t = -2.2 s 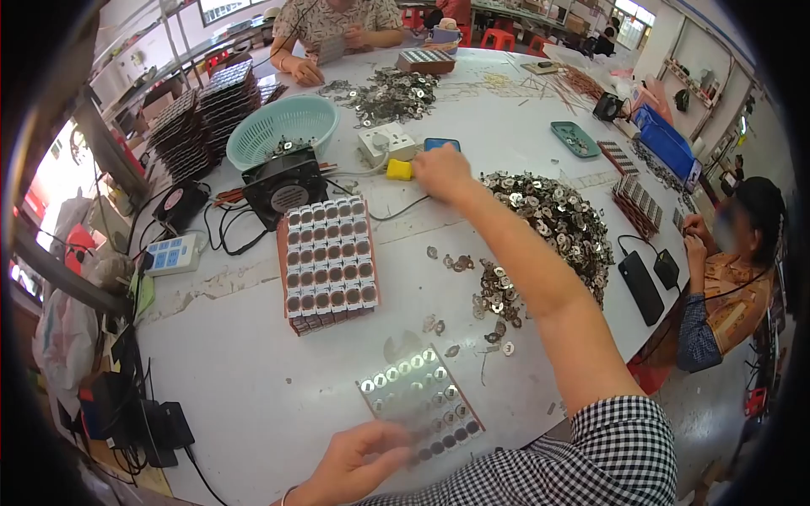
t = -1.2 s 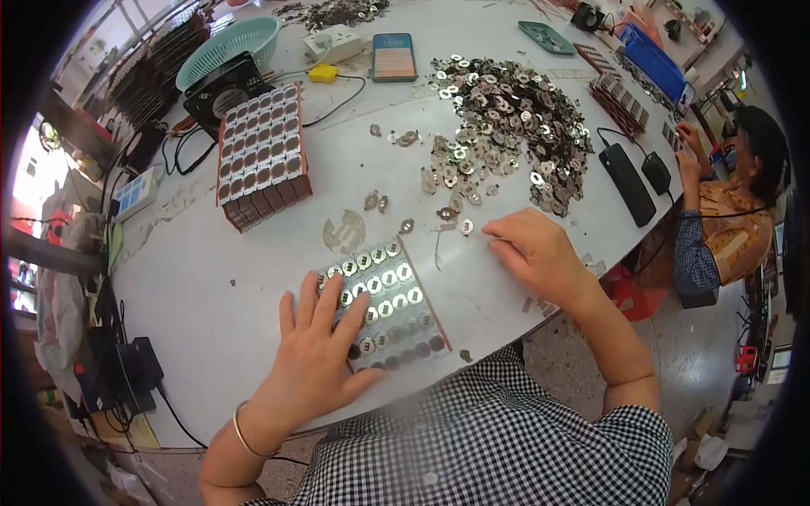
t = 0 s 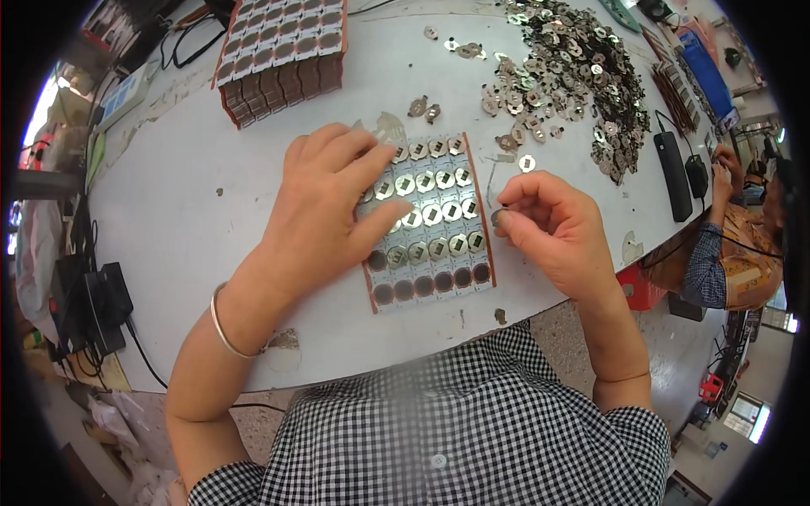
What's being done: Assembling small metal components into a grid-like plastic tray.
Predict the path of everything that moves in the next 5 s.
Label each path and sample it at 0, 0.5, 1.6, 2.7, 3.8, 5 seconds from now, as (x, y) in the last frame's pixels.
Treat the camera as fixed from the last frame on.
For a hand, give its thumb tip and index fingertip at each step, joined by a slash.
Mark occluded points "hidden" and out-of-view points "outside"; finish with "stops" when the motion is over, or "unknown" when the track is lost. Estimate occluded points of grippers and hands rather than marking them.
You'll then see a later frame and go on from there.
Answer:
grid tray filled with metal clips: (421, 221) (419, 240) (402, 223) stops
small round metal clip: (499, 216) (487, 267) (459, 267) (466, 262) stops
small round metal clip: (526, 163) (526, 163) (526, 163) (526, 163) (526, 163) (518, 197)
left hand: (391, 205)/(387, 152) (439, 267)/(445, 179) (423, 241)/(415, 158) (426, 236)/(417, 157) (410, 208)/(404, 156) (373, 188)/(375, 138)
right hand: (501, 220)/(497, 206) (492, 276)/(488, 263) (464, 281)/(465, 258) (482, 240)/(463, 212) (463, 269)/(454, 249) (517, 201)/(514, 180)

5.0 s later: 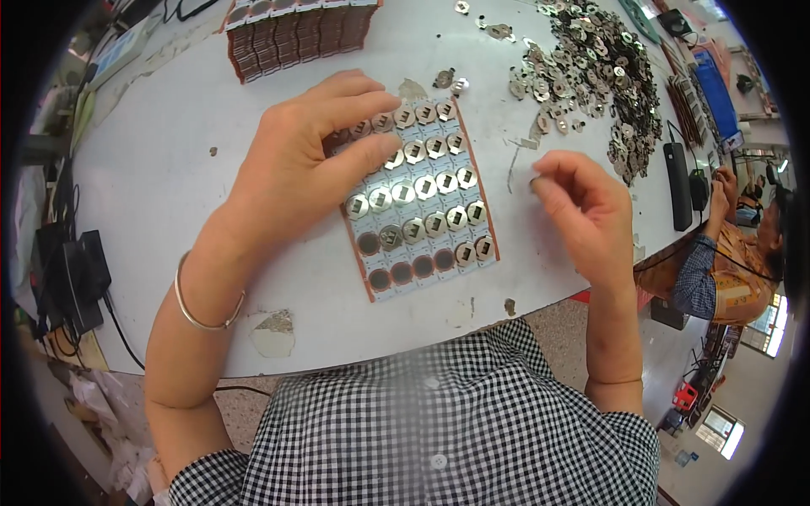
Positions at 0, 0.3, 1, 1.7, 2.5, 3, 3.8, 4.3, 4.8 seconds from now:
small round metal clip: (535, 185) (392, 233) (382, 236) (384, 240) (368, 243) (368, 243) hidden hidden hidden
small round metal clip: (459, 86) (459, 86) (459, 86) (459, 86) (459, 84) (476, 106) (466, 244) (441, 250) (437, 250)
left hand: (386, 158)/(392, 105) (390, 183)/(398, 111) (401, 180)/(389, 98) (401, 180)/(387, 100) (386, 189)/(378, 109) (386, 187)/(391, 106) (401, 193)/(397, 99) (405, 186)/(396, 96) unknown
right hand: (535, 188)/(533, 166) (411, 238)/(399, 226) (395, 243)/(390, 233) (395, 255)/(389, 229) (461, 122)/(461, 93) (487, 113)/(478, 84) (478, 241)/(469, 221) (449, 251)/(446, 236) (449, 263)/(445, 232)

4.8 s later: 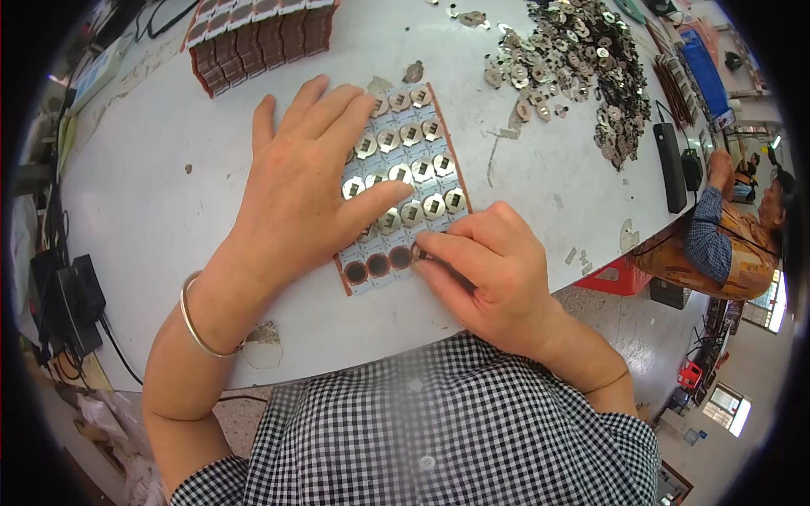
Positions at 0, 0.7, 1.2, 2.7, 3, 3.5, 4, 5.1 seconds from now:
small round metal clip: hidden (476, 59) (489, 198) (407, 254) stops
small round metal clip: (414, 72) (414, 72) (414, 72) (414, 72) (414, 72) (410, 74) (468, 75) (501, 178)
right hand: (434, 263)/(426, 232) (478, 65)/(485, 72) (492, 202)/(472, 191) (425, 265)/(417, 237) (422, 266)/(412, 240) (419, 67)/(412, 55) (466, 71)/(471, 75) (516, 179)/(514, 170)

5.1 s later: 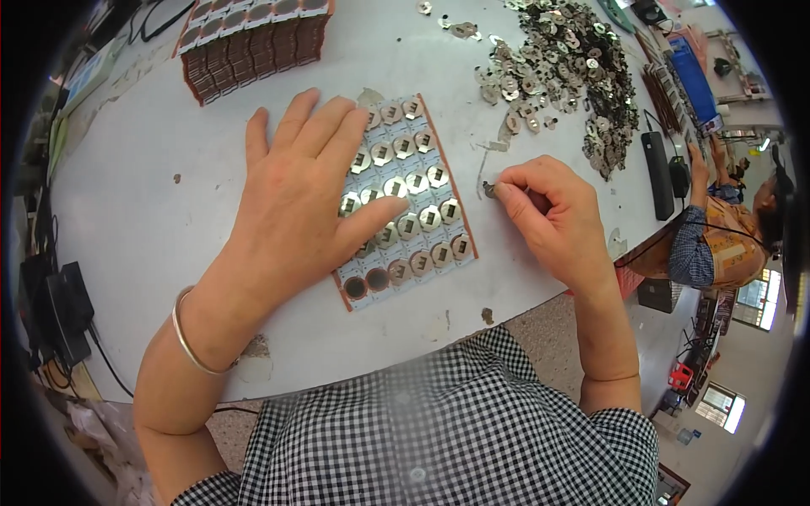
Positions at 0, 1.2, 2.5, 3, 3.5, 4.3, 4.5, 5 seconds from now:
grid tray filled with metal clips: (387, 197) (390, 185) (383, 190) (385, 185) (392, 188) (398, 183) stops
small round metal clip: (490, 190) (377, 270) stops
small round metal clip: hidden hidden (508, 132) (506, 134) (500, 146) (363, 275) stops
left hand: (376, 200)/(358, 112) (382, 186)/(356, 105) (371, 194)/(348, 111) (384, 192)/(357, 109) (349, 182)/(340, 108) (360, 178)/(344, 106) stops
right hand: (505, 190)/(502, 181) (398, 267)/(391, 256) (482, 184)/(480, 152) (510, 136)/(512, 119) (506, 157)/(517, 150) (390, 272)/(376, 264) (389, 274)/(375, 262) (380, 289)/(371, 260)

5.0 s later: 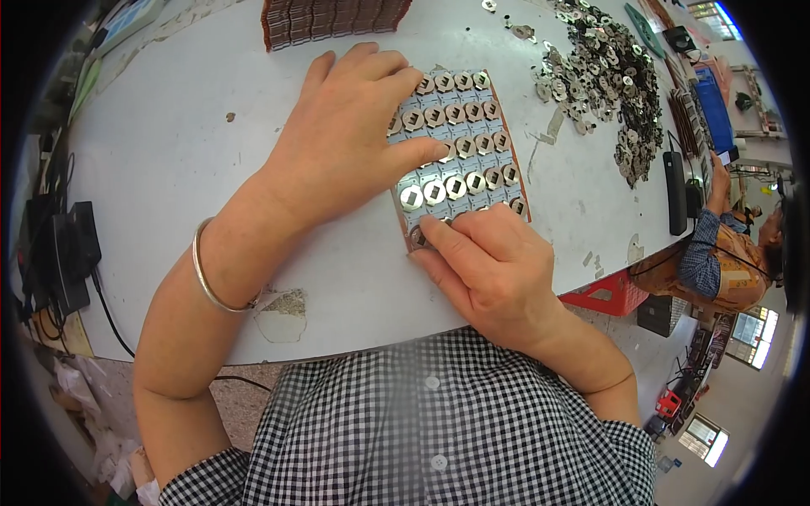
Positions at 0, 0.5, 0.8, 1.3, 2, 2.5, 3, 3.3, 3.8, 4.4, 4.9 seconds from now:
grid tray filled with metal clips: (456, 156) (457, 155) (458, 167) (435, 153) (409, 161) (405, 156) (417, 134) (397, 112) (345, 117) (146, 130) (141, 95)
left hand: (418, 145)/(411, 77) (416, 144)/(417, 75) (424, 149)/(452, 52) (394, 140)/outside (389, 152)/outside (279, 50)/(342, 22) (246, 34)/(356, 8) (145, 18)/outside (186, 50)/outside (107, 105)/(116, 117) (139, 83)/(115, 68)
right hand: (427, 256)/(428, 224) (426, 252)/(426, 220) (536, 182)/(533, 151) (506, 269)/(504, 217) (488, 266)/(485, 220) (476, 257)/(475, 211) (473, 234)/(472, 191) (466, 216)/(463, 175) (448, 198)/(433, 162) (319, 16)/outside outside

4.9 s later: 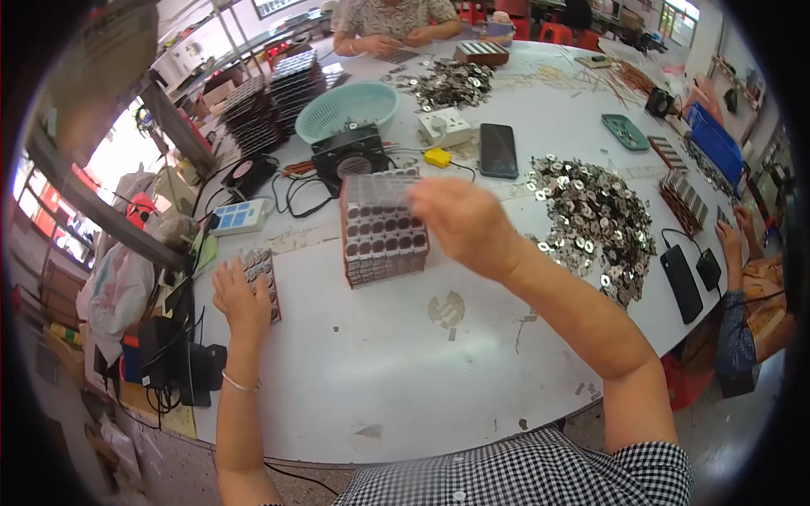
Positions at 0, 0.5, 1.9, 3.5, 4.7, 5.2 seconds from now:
grid tray with empty dark circles: (382, 191) (452, 346) (477, 366) stops
small round metal clip: hidden hidden (511, 281) (510, 279) (498, 319) (493, 321)
left hand: (258, 279)/(237, 261) (456, 401)/(456, 352) (505, 417)/(504, 358) (512, 425)/(502, 358) (509, 425)/(506, 361) (507, 427)/(508, 363)
right hand: (418, 227)/(409, 206) (486, 401)/(482, 386) (510, 320)/(506, 313) (513, 281)/(511, 269) (500, 318)/(501, 313) (496, 321)/(498, 316)

